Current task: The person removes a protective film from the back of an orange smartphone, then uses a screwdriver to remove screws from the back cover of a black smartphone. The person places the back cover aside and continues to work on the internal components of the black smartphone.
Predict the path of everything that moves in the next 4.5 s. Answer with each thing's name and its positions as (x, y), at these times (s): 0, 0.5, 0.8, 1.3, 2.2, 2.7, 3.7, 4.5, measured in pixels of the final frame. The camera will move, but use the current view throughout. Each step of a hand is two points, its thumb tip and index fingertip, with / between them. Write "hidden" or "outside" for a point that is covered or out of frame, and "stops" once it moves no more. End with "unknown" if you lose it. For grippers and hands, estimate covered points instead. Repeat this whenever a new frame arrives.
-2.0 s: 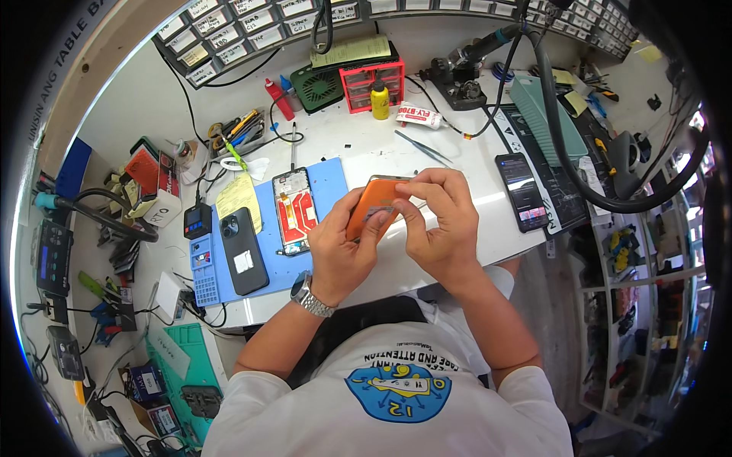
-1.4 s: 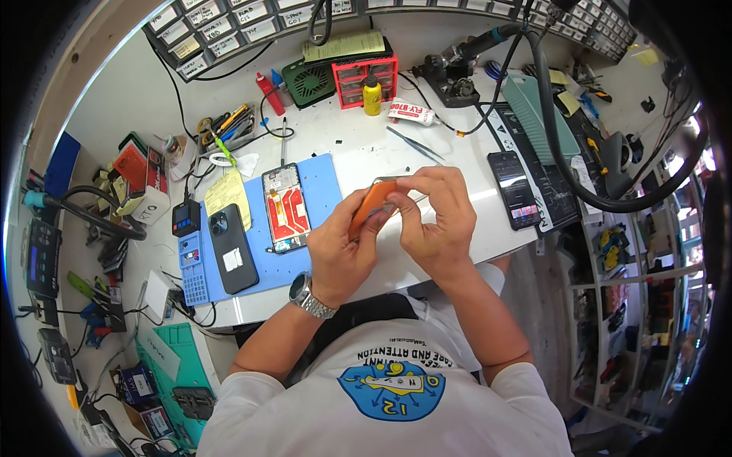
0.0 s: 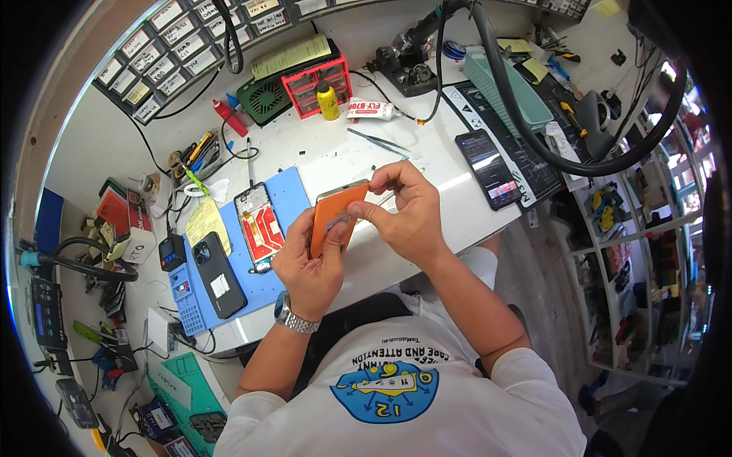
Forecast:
orange smartphone: (336, 217) (333, 217) (313, 226) (310, 247) (321, 245) (325, 251) (330, 252) (337, 251)
thin metal pry tool: (388, 198) (388, 198) (388, 198) (382, 192) (400, 214) (389, 204) hidden hidden
left hand: (337, 228)/(318, 205) (336, 228)/(313, 206) (319, 228)/(294, 211) (298, 228)/(294, 207) (323, 239)/(293, 209) (320, 240)/(300, 206) (319, 230)/(307, 208) (327, 229)/(308, 205)
right hand: (349, 210)/(371, 187) (344, 212)/(364, 186) (353, 213)/(358, 199) (366, 200)/(360, 194) (353, 206)/(354, 202) (351, 204)/(351, 200) (367, 309)/(347, 197) (374, 301)/(354, 200)

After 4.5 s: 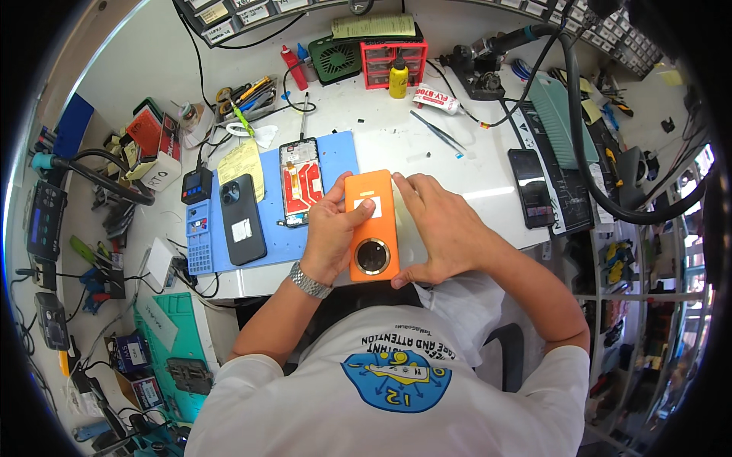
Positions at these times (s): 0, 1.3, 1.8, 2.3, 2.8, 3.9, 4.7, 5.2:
orange smartphone: (372, 225) (373, 225) (353, 208) (348, 196) (354, 192) (361, 192) (358, 210) (283, 139)
thin metal pry tool: hidden (437, 213) (439, 180) (421, 160) stops
left hand: (371, 200)/(354, 173) (370, 200)/(359, 175) (347, 192)/(324, 160) (352, 203)/(316, 170) (356, 206)/(325, 180) (362, 218)/(332, 187) (367, 225)/(337, 194) (248, 117)/(252, 115)
right hand: (400, 283)/(406, 179) (367, 285)/(385, 215) (422, 187)/(418, 159) (388, 186)/(402, 160) (367, 190)/(387, 173) (335, 227)/(390, 173) (336, 242)/(380, 176) (394, 158)/(407, 149)

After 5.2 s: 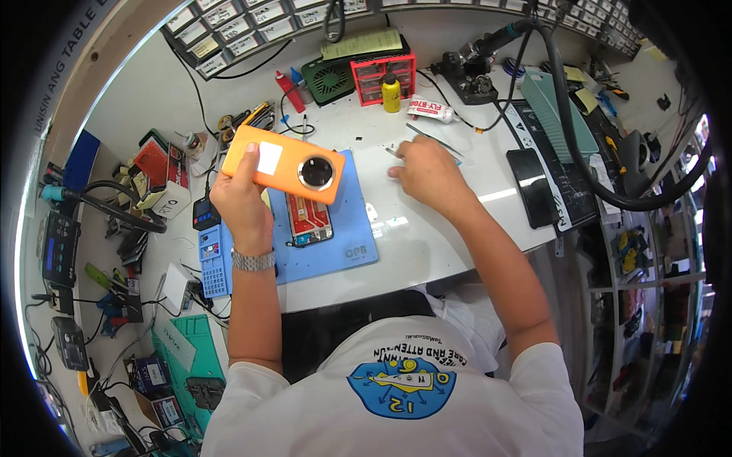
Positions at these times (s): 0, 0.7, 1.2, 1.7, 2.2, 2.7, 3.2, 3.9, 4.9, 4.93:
orange smartphone: (284, 165) (280, 157) (287, 158) (297, 156) (309, 158) (309, 159) (314, 165) (320, 172) (308, 169) (308, 170)
thin metal pry tool: (419, 168) (371, 137) (327, 79) (349, 100) (386, 167) (388, 169) (389, 171) (393, 172) (393, 183) (392, 183)
small green desk fan: (328, 81) (328, 81) (326, 88) (320, 97) stops
left hand: (248, 146)/(251, 144) (289, 169)/(279, 152) (285, 159)/(282, 153) (300, 156)/(295, 147) (323, 165)/(305, 145) (324, 167)/(302, 149) (327, 172)/(306, 149) (329, 175)/(318, 150) (311, 166)/(312, 156) (309, 165)/(309, 156)
right hand: (393, 173)/(405, 162) (365, 147)/(357, 120) (322, 87)/(310, 74) (321, 101)/(321, 90) (352, 164)/(354, 161) (353, 163)/(358, 163) (351, 171)/(361, 172) (353, 185)/(360, 183) (342, 214)/(357, 202) (343, 209)/(356, 199)

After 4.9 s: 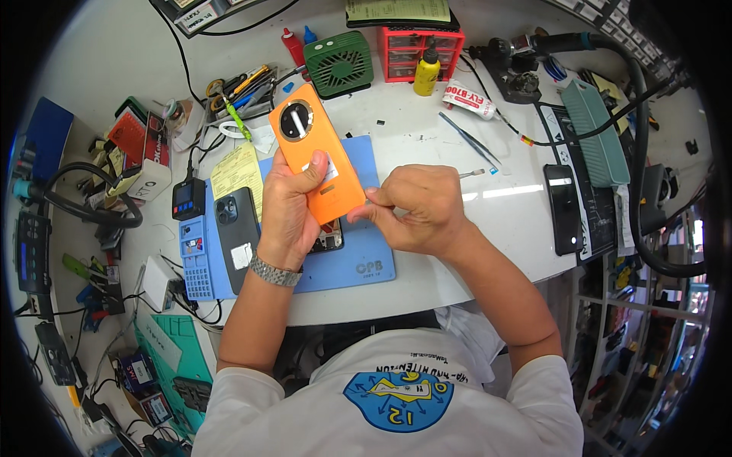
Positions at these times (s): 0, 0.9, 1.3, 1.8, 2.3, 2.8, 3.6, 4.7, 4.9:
orange smartphone: (318, 155) (324, 148) (339, 141) (389, 145) (372, 164) (363, 187) (371, 208) stops
thin metal pry tool: (426, 187) (463, 155) (452, 157) (483, 131) (479, 157) (471, 188) (496, 199) (479, 189) (490, 196)
opened smartphone with red battery: (328, 234) (328, 234) (328, 234) (309, 196) (277, 193) stops
left hand: (321, 151)/(320, 136) (344, 160)/(334, 141) (360, 154)/(357, 139) (340, 203)/(325, 176) (389, 215)/(366, 143) (391, 211)/(408, 164) (403, 230)/(420, 190) (406, 236)/(426, 195) (403, 231)/(417, 186)
right hand: (360, 212)/(379, 202) (412, 143)/(407, 139) (394, 154)/(402, 133) (444, 131)/(443, 129) (420, 144)/(422, 141) (429, 176)/(419, 176) (447, 197)/(454, 201) (441, 204)/(446, 205) (448, 199)/(453, 198)

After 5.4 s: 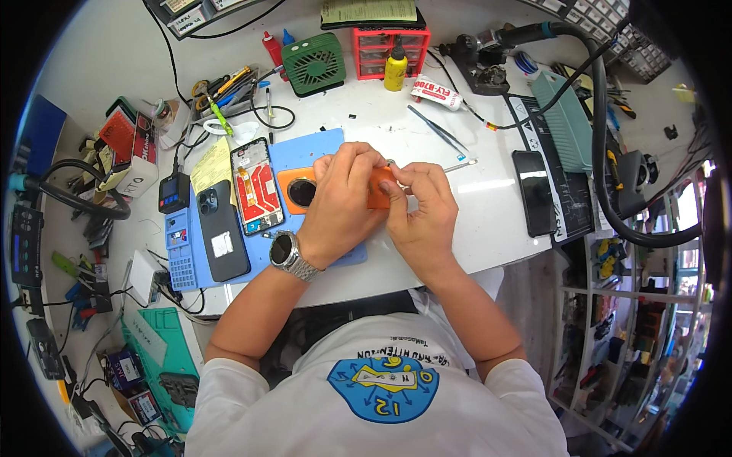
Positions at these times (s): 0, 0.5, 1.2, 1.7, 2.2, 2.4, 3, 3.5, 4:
orange smartphone: (339, 190) (337, 188) (339, 186) (350, 183) (345, 182) (346, 182) (345, 180) (347, 181) (350, 153)
left hand: (385, 198)/(384, 163) (386, 192)/(381, 163) (378, 195)/(381, 165) (367, 195)/(363, 151) (358, 192)/(345, 166) (359, 190)/(346, 166) (358, 187)/(344, 163) (358, 189)/(344, 164) (327, 151)/(315, 135)
right hand: (388, 181)/(395, 172) (387, 180)/(394, 175) (387, 181)/(393, 178) (389, 179)/(395, 172) (396, 175)/(399, 169) (396, 174)/(399, 167) (396, 199)/(402, 174) (402, 189)/(404, 176) (400, 155)/(407, 147)

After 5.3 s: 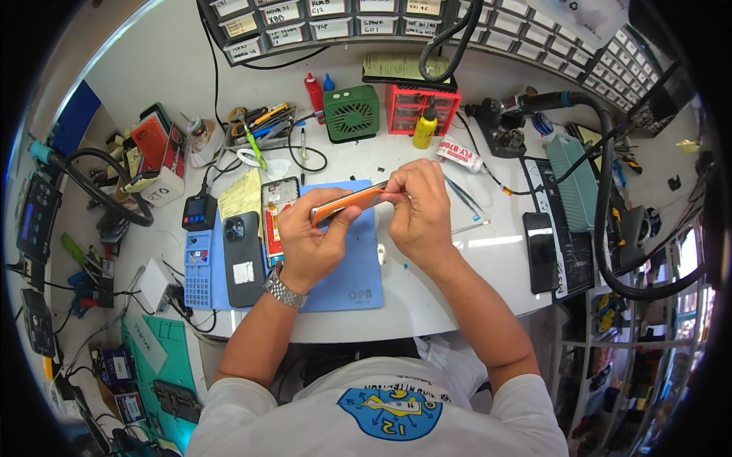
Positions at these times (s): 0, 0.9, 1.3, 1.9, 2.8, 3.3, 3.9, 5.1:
orange smartphone: (349, 205) (348, 197) (350, 196) (352, 207) (361, 195) (352, 204) (346, 206) (354, 205)
left hand: (357, 209)/(345, 195) (353, 203)/(341, 188) (352, 204)/(341, 187) (365, 211)/(356, 198) (359, 205)/(355, 177) (338, 183)/(352, 171) (322, 173)/(350, 165) (359, 211)/(348, 187)
right hand: (391, 193)/(393, 192) (393, 196)/(392, 194) (385, 194)/(387, 189) (379, 202)/(383, 204) (380, 185)/(385, 185) (369, 189)/(371, 189) (368, 193)/(367, 192) (368, 200)/(381, 191)

